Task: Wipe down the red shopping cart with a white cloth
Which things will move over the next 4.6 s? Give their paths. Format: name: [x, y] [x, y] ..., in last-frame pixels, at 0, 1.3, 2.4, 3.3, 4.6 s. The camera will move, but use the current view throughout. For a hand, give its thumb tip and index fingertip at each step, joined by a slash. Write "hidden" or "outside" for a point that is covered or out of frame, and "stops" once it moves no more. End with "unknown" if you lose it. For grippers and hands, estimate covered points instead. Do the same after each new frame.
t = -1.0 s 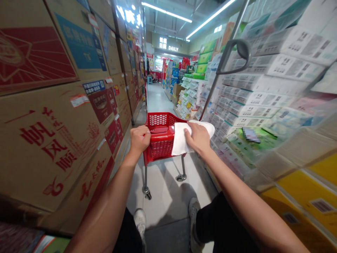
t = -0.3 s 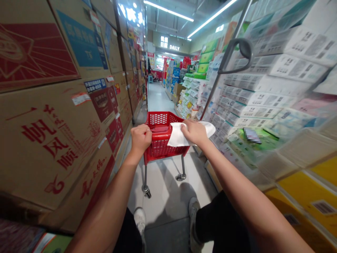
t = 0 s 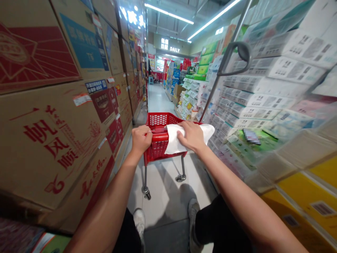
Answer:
red shopping cart: [166, 137] [167, 137] [169, 137] [167, 142] [181, 146]
white cloth: [186, 138] [180, 137] [180, 138] [207, 129] hidden
left hand: [151, 131]/[147, 139] [151, 133]/[148, 140] [153, 133]/[149, 140] [122, 123]/[129, 125] [158, 141]/[152, 146]
right hand: [177, 130]/[178, 126] [168, 126]/[173, 129] [173, 132]/[176, 126] [221, 128]/[211, 133] unknown

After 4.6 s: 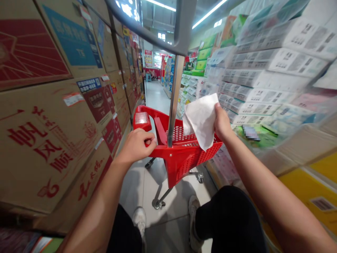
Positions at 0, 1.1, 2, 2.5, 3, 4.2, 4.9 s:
red shopping cart: [178, 146] [175, 145] [170, 145] [167, 143] [168, 144] [168, 147] [174, 144]
white cloth: hidden [191, 152] [196, 156] [171, 154] [197, 157] [200, 154] [195, 156]
left hand: [154, 141]/[148, 147] [147, 138]/[145, 144] [163, 147]/[159, 144] [158, 142]/[157, 144] [142, 133]/[138, 123] [142, 124]/[134, 123] [144, 122]/[139, 121]

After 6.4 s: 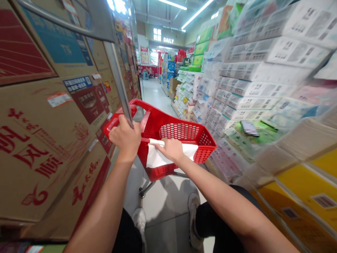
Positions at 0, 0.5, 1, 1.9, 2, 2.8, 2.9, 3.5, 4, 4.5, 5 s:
white cloth: [167, 153] [199, 154] [163, 154] [169, 155] [172, 156] [167, 154] [167, 154] [190, 154] [178, 154] [173, 153] [191, 153]
right hand: [155, 145]/[164, 145] [190, 149]/[198, 148] [149, 144]/[158, 144] [155, 146]/[165, 146] [159, 147]/[169, 147] [149, 147]/[162, 147] [149, 148]/[161, 147] [180, 140]/[183, 135] [170, 142]/[173, 145] [164, 138]/[170, 148] [185, 142]/[191, 150]

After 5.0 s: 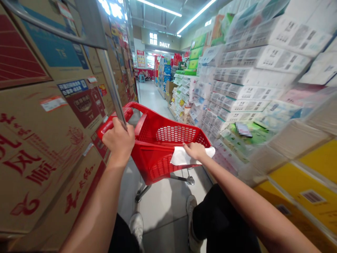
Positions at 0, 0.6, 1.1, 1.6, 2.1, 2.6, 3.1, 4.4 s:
white cloth: [188, 155] [153, 153] [188, 152] [167, 153] [178, 155] [185, 156] [161, 152] [189, 153]
right hand: [182, 144]/[188, 152] [146, 138]/[152, 146] [182, 141]/[187, 148] [160, 142]/[166, 150] [172, 141]/[176, 148] [179, 144]/[185, 151] [157, 137]/[162, 145] [187, 144]/[192, 150]

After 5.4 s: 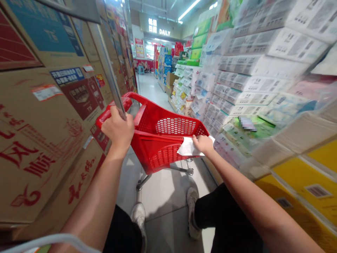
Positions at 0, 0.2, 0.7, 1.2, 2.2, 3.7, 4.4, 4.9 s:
white cloth: [192, 146] [191, 147] [172, 146] [187, 147] [172, 146] [196, 148] [174, 148] [197, 151]
left hand: [126, 115]/[120, 112] [127, 115]/[120, 112] [125, 116]/[118, 113] [128, 117]/[120, 114] [132, 117]/[125, 114] [126, 115]/[121, 114] [124, 115]/[120, 113] [136, 118]/[118, 106]
right hand: [192, 136]/[196, 142] [190, 135]/[193, 141] [168, 133]/[172, 140] [184, 135]/[188, 141] [167, 133]/[170, 140] [197, 139]/[201, 147] [168, 138]/[175, 145] [194, 145]/[199, 147]

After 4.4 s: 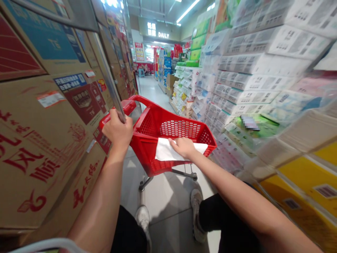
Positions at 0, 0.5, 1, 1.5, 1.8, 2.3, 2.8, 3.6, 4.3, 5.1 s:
red shopping cart: [167, 139] [168, 138] [160, 137] [155, 143] [158, 143] [166, 143] [165, 142] [162, 147] [163, 140] [173, 139]
white cloth: [176, 150] [199, 153] [177, 167] [175, 175] [167, 183] [171, 180] [168, 174] [181, 176] [149, 179] [148, 174]
left hand: [126, 119]/[122, 117] [138, 121]/[119, 110] [146, 135]/[137, 123] [139, 142]/[135, 133] [139, 141]/[137, 134] [149, 145]/[148, 132] [150, 144]/[148, 133] [143, 144]/[143, 128] [143, 146]/[133, 135] [148, 150]/[150, 151]
right hand: [170, 140]/[178, 147] [196, 147]/[202, 148] [169, 166]/[173, 165] [171, 183]/[180, 173] [162, 193]/[171, 182] [167, 184]/[178, 176] [151, 184]/[162, 177] [182, 179]/[182, 162] [138, 181]/[152, 167] [156, 171]/[155, 152]

